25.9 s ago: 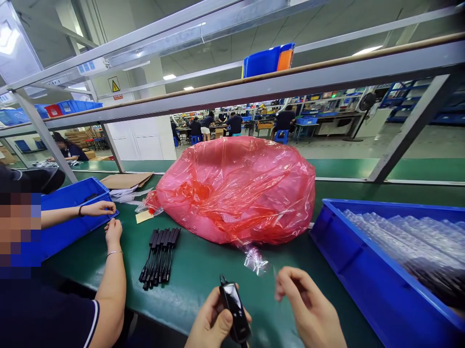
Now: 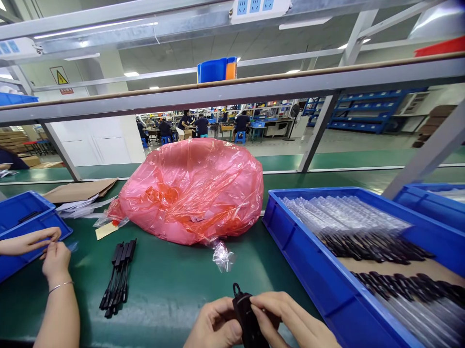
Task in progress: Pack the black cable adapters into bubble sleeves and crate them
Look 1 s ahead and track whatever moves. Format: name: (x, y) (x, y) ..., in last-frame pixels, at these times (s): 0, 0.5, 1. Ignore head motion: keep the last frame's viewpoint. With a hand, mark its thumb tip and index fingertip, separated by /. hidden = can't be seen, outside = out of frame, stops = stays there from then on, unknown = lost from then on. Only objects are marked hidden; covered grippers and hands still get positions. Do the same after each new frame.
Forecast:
black cable adapter: (248, 320) (249, 320) (219, 305)
left hand: (239, 326)/(257, 315) (239, 326)/(260, 317) (211, 299)/(222, 289)

